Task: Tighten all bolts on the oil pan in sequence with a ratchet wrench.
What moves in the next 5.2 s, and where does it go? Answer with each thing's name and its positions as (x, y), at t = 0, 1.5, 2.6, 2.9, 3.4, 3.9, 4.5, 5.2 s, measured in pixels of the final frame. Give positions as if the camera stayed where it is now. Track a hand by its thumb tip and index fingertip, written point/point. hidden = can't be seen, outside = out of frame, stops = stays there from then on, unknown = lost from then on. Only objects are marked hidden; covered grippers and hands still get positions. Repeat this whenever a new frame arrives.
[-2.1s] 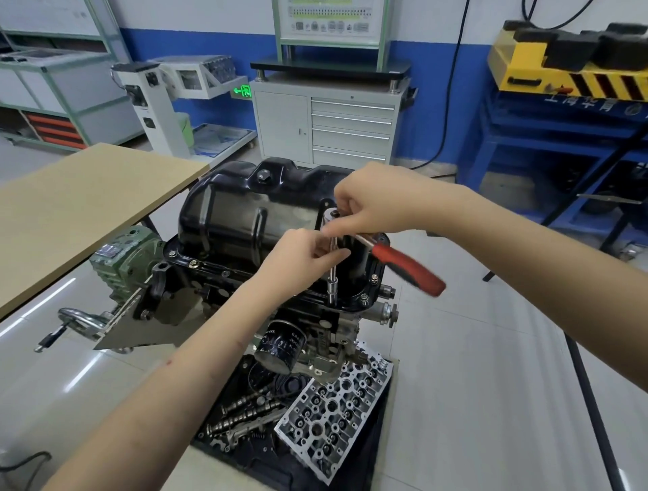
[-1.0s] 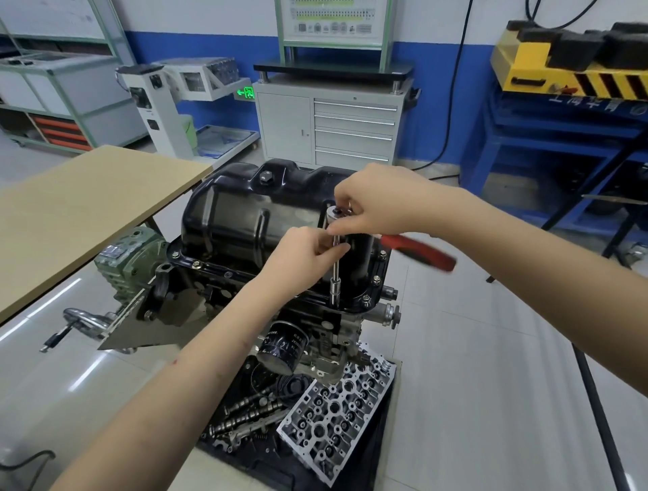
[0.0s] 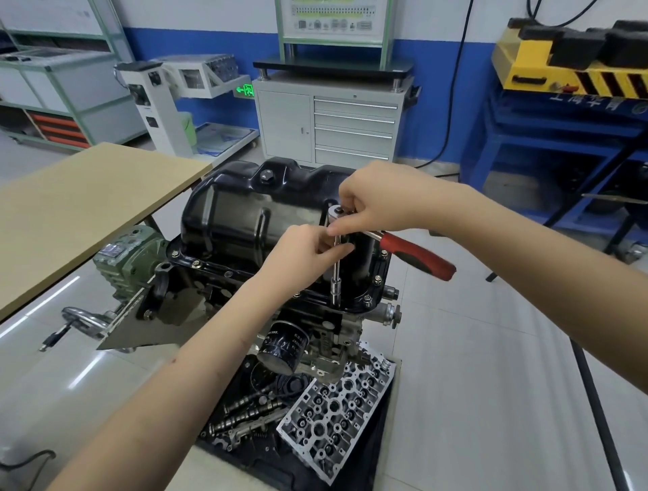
red-handled ratchet wrench with socket extension: (369, 232) (360, 225) (359, 220) (352, 218) (356, 217) (351, 220) (354, 220) (364, 202)
left hand: (349, 244)/(329, 261) (349, 240)/(326, 259) (345, 227)/(354, 236) (339, 206)/(354, 233) (355, 249)/(353, 256) (350, 247)/(352, 262) (347, 248)/(350, 261) (350, 254)/(353, 263)
right hand: (324, 223)/(352, 207) (327, 216)/(358, 225) (327, 217)/(349, 234) (335, 227)/(317, 224) (358, 223)/(327, 216) (340, 238)/(351, 224) (326, 230)/(356, 222) (334, 202)/(363, 212)

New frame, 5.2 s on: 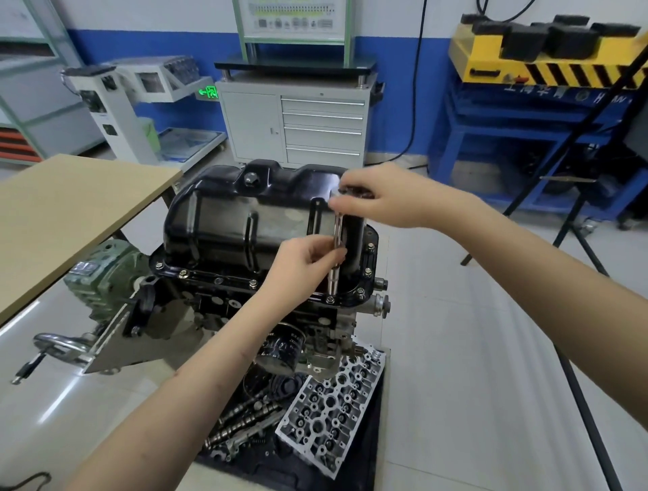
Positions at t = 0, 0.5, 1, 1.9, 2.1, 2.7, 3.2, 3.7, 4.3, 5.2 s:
red-handled ratchet wrench with socket extension: (352, 197) (379, 203) (379, 205) (390, 217) (370, 207) (396, 216) (376, 203) stops
left hand: (342, 249)/(346, 257) (367, 248)/(367, 255) (367, 252)/(366, 259) (365, 240)/(363, 240) (364, 237)/(363, 245) (374, 232)/(359, 248) (370, 231)/(361, 249) (370, 224)/(365, 243) (370, 226)/(366, 252) (374, 234)/(367, 255)
right hand: (325, 200)/(352, 208) (354, 209)/(370, 205) (353, 214)/(367, 213) (351, 213)/(388, 205) (363, 216)/(370, 207) (358, 208)/(400, 203) (355, 211)/(386, 205) (354, 211)/(367, 203) (351, 205)/(381, 205) (365, 218)/(350, 217)

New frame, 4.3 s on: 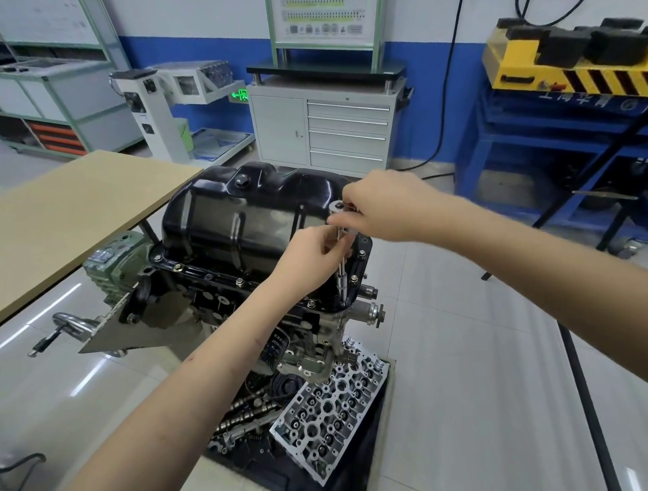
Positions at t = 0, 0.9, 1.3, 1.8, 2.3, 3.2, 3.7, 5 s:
red-handled ratchet wrench with socket extension: (354, 215) (353, 213) (350, 217) (354, 220) (359, 222) (364, 214) (363, 215) (380, 236)
left hand: (350, 233)/(341, 258) (354, 241)/(348, 263) (349, 245)/(327, 269) (352, 246)/(330, 268) (350, 245)/(338, 269) (353, 245)/(343, 263) (355, 243)/(349, 260) (356, 248)/(351, 262)
right hand: (326, 211)/(359, 212) (338, 225)/(327, 222) (325, 214)/(358, 219) (325, 217)/(363, 224) (327, 218)/(368, 226) (343, 231)/(348, 222) (345, 231)/(338, 220) (334, 220)/(374, 223)

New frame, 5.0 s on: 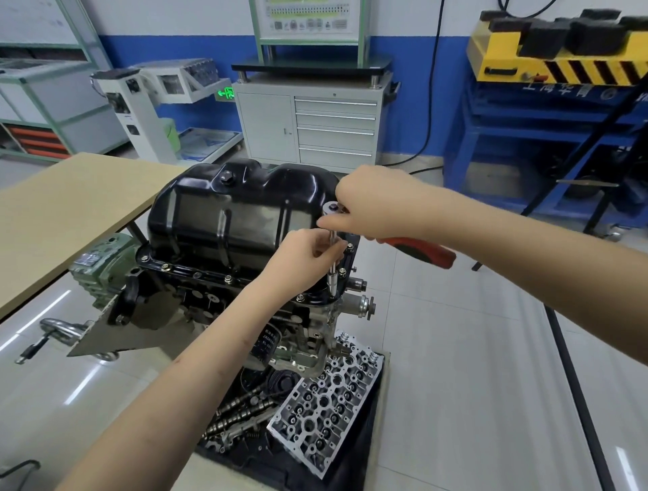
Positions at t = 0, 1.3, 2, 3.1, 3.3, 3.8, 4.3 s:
red-handled ratchet wrench with socket extension: (364, 227) (347, 212) (342, 210) (345, 208) (363, 226) stops
right hand: (319, 212)/(357, 214) (325, 226)/(345, 216) (322, 219)/(345, 208) (324, 218)/(338, 209) (320, 212)/(357, 217) stops

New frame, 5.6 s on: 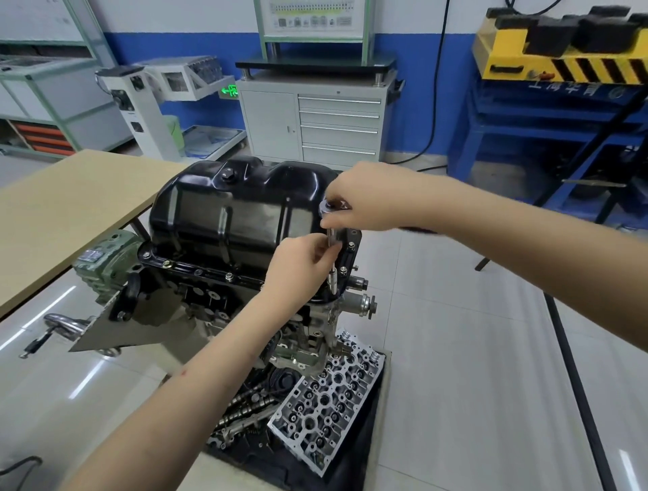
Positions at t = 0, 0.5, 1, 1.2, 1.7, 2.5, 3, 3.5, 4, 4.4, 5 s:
red-handled ratchet wrench with socket extension: (344, 210) (359, 230) (348, 203) (354, 228) (352, 202) (360, 210) (355, 233) (352, 203) (354, 219) (345, 209) (343, 210)
left hand: (339, 239)/(327, 255) (338, 237)/(324, 262) (333, 232)/(327, 249) (339, 235)/(332, 251) (337, 234)/(335, 253) (339, 237)/(328, 252) (347, 236)/(339, 250) (332, 238)/(331, 248) (330, 232)/(327, 245) (334, 237)/(335, 243) (337, 239)/(330, 252)
right hand: (322, 211)/(351, 212) (313, 217)/(349, 221) (358, 196)/(361, 199) (340, 233)/(375, 249) (371, 199)/(359, 190) (402, 211)/(361, 206) (354, 279)/(384, 281) (385, 202)/(365, 195) (374, 245)/(389, 245) (320, 222)/(320, 211) (326, 223)/(335, 211)

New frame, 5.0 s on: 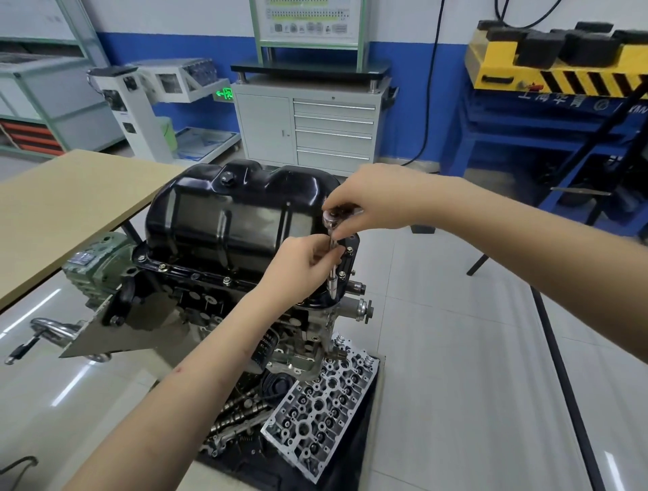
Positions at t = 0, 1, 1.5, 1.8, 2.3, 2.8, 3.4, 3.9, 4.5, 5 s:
red-handled ratchet wrench with socket extension: (344, 216) (345, 213) (350, 211) (366, 243) (381, 198) (378, 212) (374, 220) (367, 220) (323, 202) (234, 200)
left hand: (337, 244)/(330, 257) (339, 241)/(330, 256) (341, 242)/(332, 262) (343, 257)/(336, 263) (334, 297)/(333, 285) (331, 287)/(324, 292) (328, 301)/(320, 296) (311, 310)/(304, 300) (231, 277)/(225, 276) (231, 289)/(230, 277)
right hand: (327, 228)/(336, 216) (332, 229)/(337, 221) (338, 225)/(339, 218) (319, 219)/(364, 219) (340, 178)/(367, 190) (332, 200)/(360, 203) (334, 212)/(363, 215) (333, 218)/(360, 221) (292, 200)/(318, 204) (198, 197)/(230, 202)

